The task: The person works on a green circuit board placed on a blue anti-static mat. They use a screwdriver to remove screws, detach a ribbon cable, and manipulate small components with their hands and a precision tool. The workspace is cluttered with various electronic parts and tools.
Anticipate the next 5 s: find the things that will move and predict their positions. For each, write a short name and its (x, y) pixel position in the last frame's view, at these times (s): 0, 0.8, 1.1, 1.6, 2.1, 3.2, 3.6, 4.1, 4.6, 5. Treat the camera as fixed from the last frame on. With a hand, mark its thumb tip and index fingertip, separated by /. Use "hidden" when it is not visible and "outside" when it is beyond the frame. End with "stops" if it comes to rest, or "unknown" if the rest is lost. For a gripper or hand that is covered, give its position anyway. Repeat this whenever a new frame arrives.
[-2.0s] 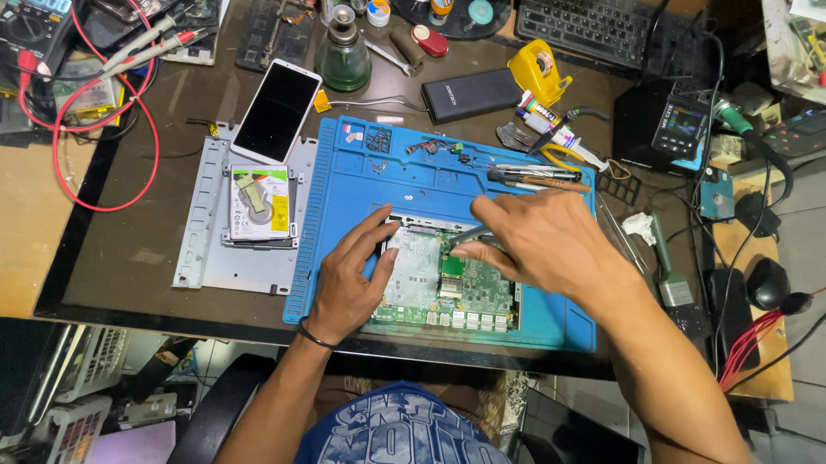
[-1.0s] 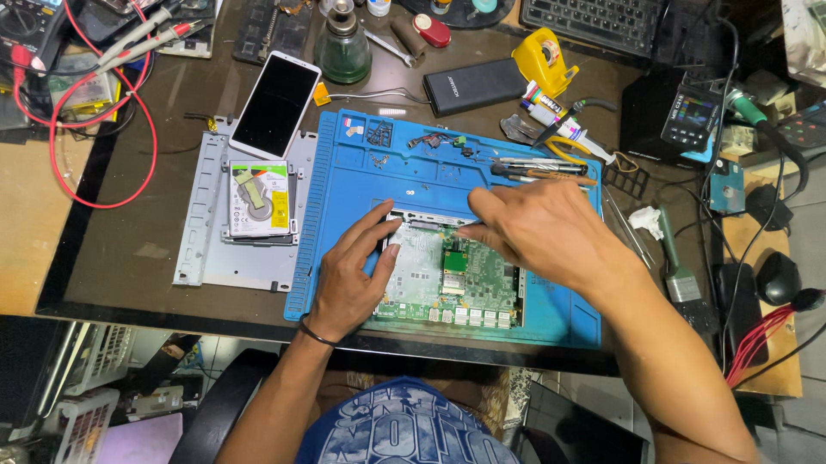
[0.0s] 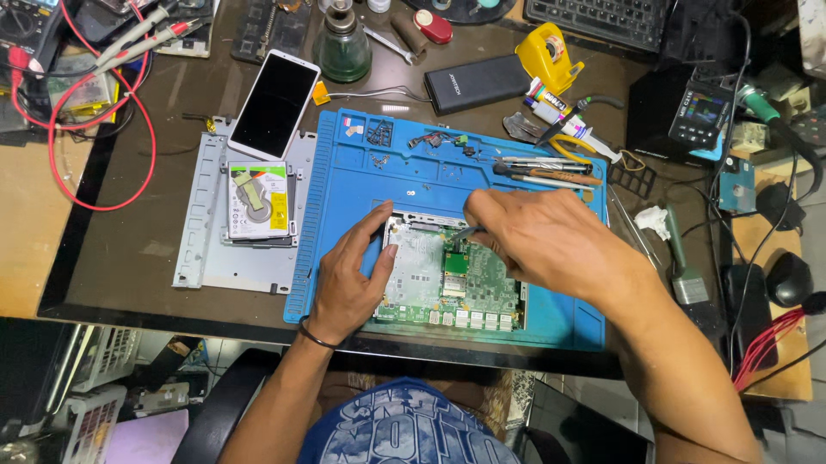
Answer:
gray precision screwdriver: (470, 232) (475, 232) (473, 231) (479, 225) (473, 218) (517, 217) (504, 227) (501, 237) (490, 233) (492, 233)
right hand: (477, 240)/(490, 227) (468, 240)/(462, 219) (469, 241)/(452, 222) (470, 240)/(467, 215) (465, 236)/(465, 182) (499, 228)/(542, 176) (504, 237)/(497, 203) (483, 242)/(529, 238) (489, 248)/(514, 233) (489, 244)/(512, 231)

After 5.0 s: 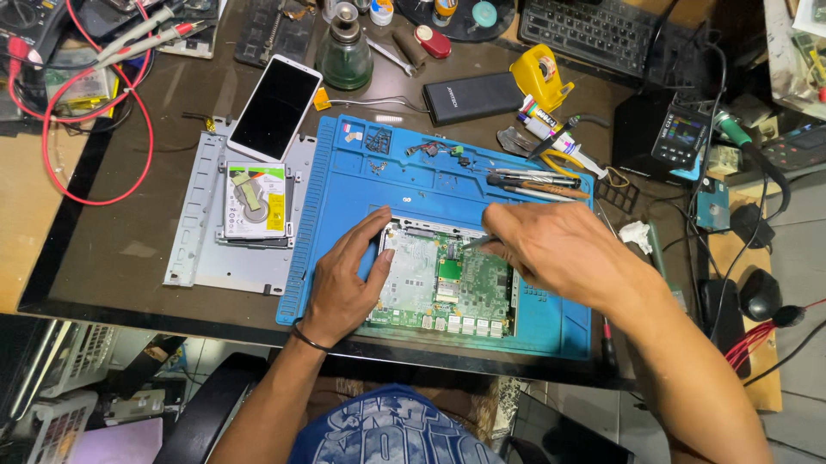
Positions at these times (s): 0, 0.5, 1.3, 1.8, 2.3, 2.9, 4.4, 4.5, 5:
gray precision screwdriver: (487, 240) (487, 240) (484, 240) (487, 244) (488, 237) (578, 238) (560, 243) (560, 242) (547, 243)
right hand: (484, 250)/(506, 239) (482, 252)/(508, 239) (478, 251)/(481, 236) (471, 254)/(477, 208) (472, 252)/(479, 206) (555, 245)/(618, 206) (539, 250)/(573, 220) (538, 256)/(572, 226) (552, 255)/(564, 238)

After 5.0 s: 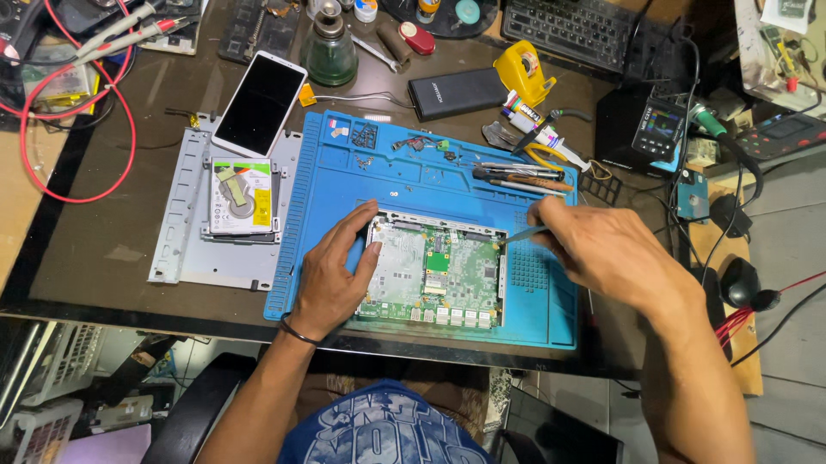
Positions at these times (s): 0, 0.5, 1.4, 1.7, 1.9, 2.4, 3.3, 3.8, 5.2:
gray precision screwdriver: (530, 232) (533, 236) (538, 235) (538, 236) (535, 236) (540, 235) (541, 239) (548, 225) (538, 327)
right hand: (536, 244)/(547, 227) (525, 240)/(570, 229) (531, 236)/(561, 227) (522, 240)/(552, 234) (551, 257)/(552, 238) (532, 234)/(548, 223) (525, 245)/(537, 206) (528, 238)/(557, 194) (516, 326)/(537, 301)

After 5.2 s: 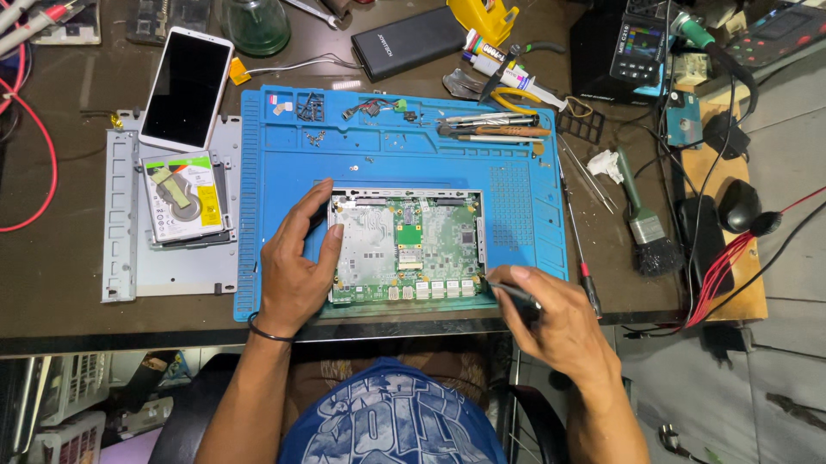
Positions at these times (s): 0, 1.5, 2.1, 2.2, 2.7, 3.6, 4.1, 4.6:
gray precision screwdriver: (515, 293) (531, 295) (515, 275) (510, 276) (514, 273) (511, 266) (506, 272) (506, 273)
left hand: (337, 228)/(331, 189) (476, 280)/(472, 278) (479, 277)/(473, 276) (478, 279)/(474, 277) (315, 225)/(321, 201) (320, 222)/(316, 193) stops
right hand: (494, 293)/(509, 266) (502, 294)/(531, 277) (531, 283)/(535, 288) (522, 279)/(544, 289) (502, 284)/(550, 275) (510, 282)/(536, 262) (504, 284)/(551, 281) (502, 287)/(553, 278)

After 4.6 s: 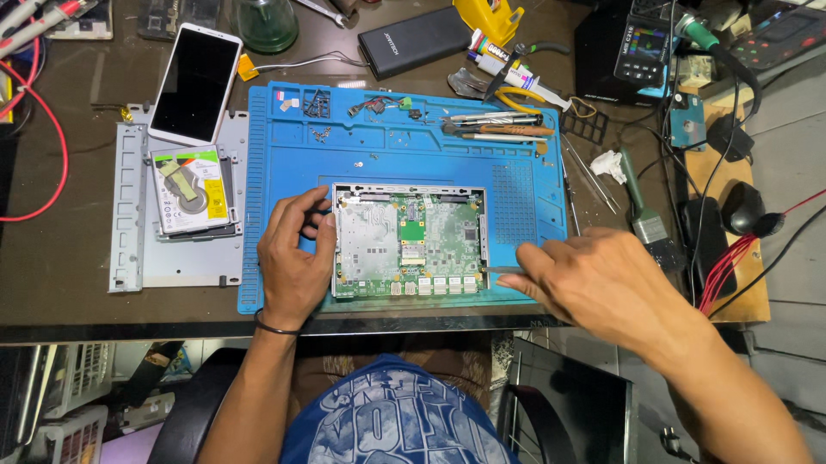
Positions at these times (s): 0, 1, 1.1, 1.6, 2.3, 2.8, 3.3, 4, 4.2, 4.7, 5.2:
gray precision screwdriver: (508, 269) (510, 268) (510, 272) (509, 270) (512, 270) (508, 271) (508, 271) (528, 250) (447, 215) (366, 187) (364, 186)
right hand: (504, 283)/(555, 275) (510, 277)/(555, 275) (506, 285)/(557, 277) (527, 281)/(546, 282) (512, 287)/(552, 282) (536, 283)/(551, 287) (518, 287)/(555, 282) (519, 263)/(536, 223) (436, 220)/(449, 188) (363, 185)/(361, 157) (360, 187)/(355, 160)

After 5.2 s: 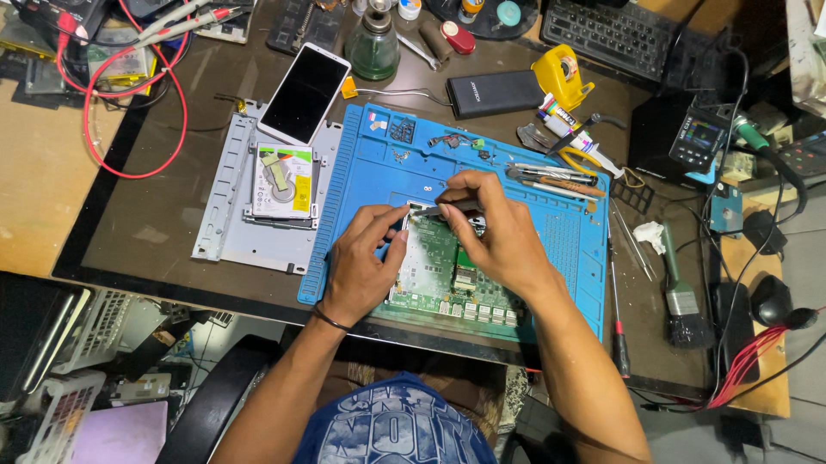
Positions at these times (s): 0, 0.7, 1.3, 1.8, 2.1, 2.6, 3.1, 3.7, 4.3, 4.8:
gray precision screwdriver: (452, 208) (423, 207) (424, 205) hidden hidden hidden hidden hidden hidden (454, 251)
right hand: (447, 208)/(451, 184) (421, 204)/(448, 191) (424, 205)/(437, 189) (420, 204)/(453, 187) (423, 206)/(452, 188) (429, 199)/(431, 185) (419, 195)/(443, 183) (426, 204)/(436, 191) (416, 205)/(420, 186) (444, 263)/(438, 237)

